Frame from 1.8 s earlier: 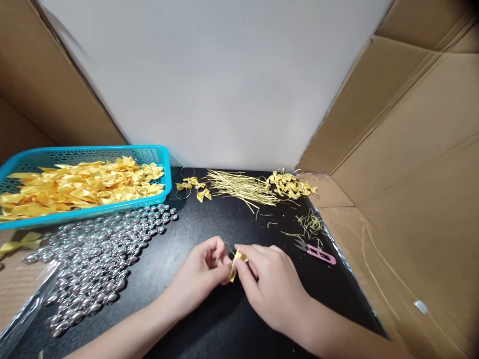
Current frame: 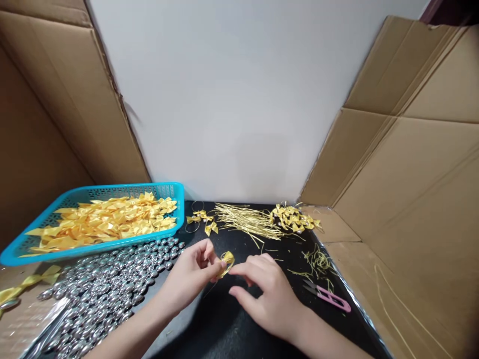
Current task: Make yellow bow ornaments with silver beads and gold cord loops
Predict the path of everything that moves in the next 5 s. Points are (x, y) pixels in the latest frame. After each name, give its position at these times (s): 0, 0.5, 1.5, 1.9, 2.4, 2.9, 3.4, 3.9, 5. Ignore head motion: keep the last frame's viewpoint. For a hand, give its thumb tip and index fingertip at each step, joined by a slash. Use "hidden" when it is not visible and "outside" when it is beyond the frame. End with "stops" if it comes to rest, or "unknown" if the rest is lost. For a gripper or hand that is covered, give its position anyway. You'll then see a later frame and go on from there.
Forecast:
yellow bow with gold cord: (226, 262) (230, 247) (211, 238) (227, 252) (229, 250) (229, 239) (231, 253) (231, 251) (236, 261)
left hand: (226, 263)/(206, 262) (225, 251)/(212, 248) (217, 239)/(199, 238) (227, 255)/(223, 260) (233, 255)/(235, 245) (230, 243)/(228, 232) (236, 252)/(239, 242) (233, 251)/(235, 240) (241, 263)/(243, 250)
right hand: (235, 287)/(229, 276) (238, 251)/(232, 259) (255, 282)/(265, 290) (218, 265)/(197, 283) (274, 223)/(274, 229) (271, 242)/(270, 265) (246, 262)/(236, 253) (248, 285)/(252, 296) (247, 266)/(245, 276)

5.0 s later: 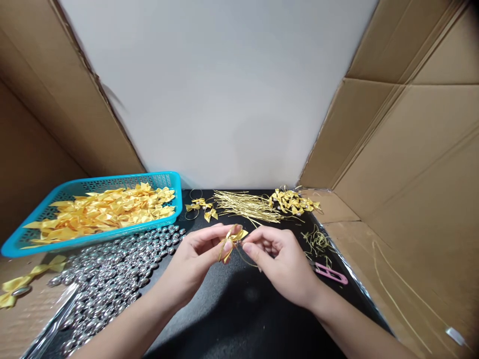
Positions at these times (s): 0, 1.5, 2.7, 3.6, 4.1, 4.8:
yellow bow with gold cord: (233, 242) (235, 243) (237, 244) (234, 253) stops
left hand: (237, 243)/(239, 231) (238, 246)/(241, 236) (238, 247)/(226, 248) (234, 259)/(215, 253) (235, 257)/(227, 254) (233, 258)/(227, 255)
right hand: (243, 247)/(242, 256) (243, 248)/(245, 258) (242, 251)/(246, 259) (247, 261)/(246, 272) (248, 257)/(247, 269) (246, 257)/(247, 266)

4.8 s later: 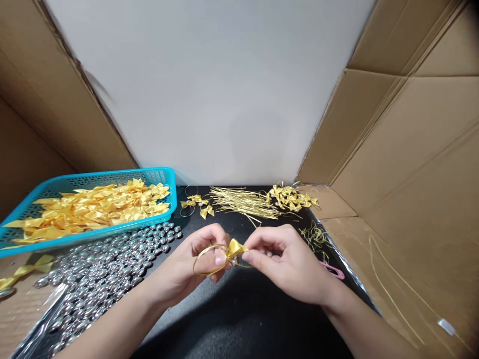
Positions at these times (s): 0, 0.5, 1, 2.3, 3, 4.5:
yellow bow with gold cord: (232, 251) (234, 252) (234, 254) (233, 251) (232, 245) (226, 232)
left hand: (228, 258)/(222, 254) (229, 260)/(227, 257) (232, 263)/(234, 262) (232, 260)/(227, 252) (234, 248)/(225, 245) (226, 234)/(224, 237)
right hand: (242, 256)/(244, 265) (242, 257)/(243, 268) (241, 258)/(238, 267) (239, 252)/(236, 257) (246, 242)/(245, 247) (249, 234)/(249, 231)

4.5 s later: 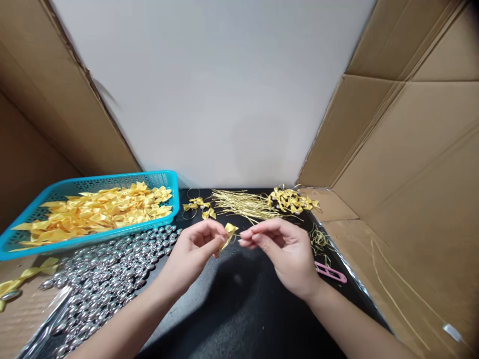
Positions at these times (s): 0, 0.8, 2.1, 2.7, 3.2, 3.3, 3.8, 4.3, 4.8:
yellow bow with gold cord: (228, 234) (232, 238) (234, 239) (235, 239) (240, 243) (238, 242) (237, 242) (234, 238) (239, 242)
left hand: (228, 236)/(226, 240) (234, 240)/(239, 234) (234, 241)/(238, 236) (234, 240)/(235, 233) (238, 246)/(246, 245) (238, 246)/(245, 242) (238, 244)/(247, 237) (235, 239)/(243, 232) (240, 244)/(239, 235)
right hand: (252, 236)/(251, 233) (277, 227)/(280, 227) (305, 207)/(309, 207) (290, 200)/(286, 202) (320, 207)/(315, 209) (321, 214)/(316, 215) (317, 228)/(313, 229) (274, 248)/(262, 252) (252, 253)/(247, 263)

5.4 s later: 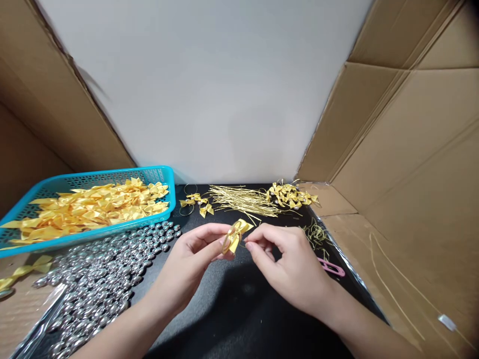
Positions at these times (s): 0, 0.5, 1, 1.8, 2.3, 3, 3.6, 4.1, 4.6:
left hand: (233, 238)/(235, 233) (235, 239)/(233, 239) (234, 242)/(230, 241) (232, 242)/(227, 240) (229, 242)/(223, 242) (226, 244)/(229, 244) (223, 243)/(225, 243) (223, 247)/(227, 252) (221, 239)/(220, 242)
right hand: (253, 244)/(244, 254) (251, 246)/(243, 257) (248, 246)/(243, 256) (246, 246)/(245, 257) (244, 249)/(246, 259) (242, 247)/(243, 256) (239, 249)/(241, 256) (233, 249)/(241, 253) (238, 248)/(236, 253)

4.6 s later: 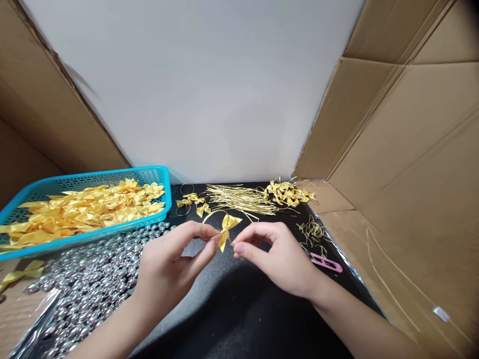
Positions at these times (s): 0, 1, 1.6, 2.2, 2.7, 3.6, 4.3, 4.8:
yellow bow with gold cord: (227, 229) (235, 238) (239, 246) (242, 250) (241, 247) (236, 248) (235, 247) (233, 246)
left hand: (216, 239)/(216, 242) (228, 248)/(232, 255) (227, 248)/(227, 256) (231, 251)/(231, 259) (230, 247)/(231, 254) (226, 252)/(231, 257) (236, 252)/(235, 244) (233, 251)/(233, 240)
right hand: (234, 248)/(232, 253) (235, 238)/(233, 243) (247, 220)/(247, 224) (288, 194)/(288, 195) (284, 199)/(280, 204) (240, 241)/(245, 244) (241, 237)/(240, 243) (238, 247)/(236, 246)

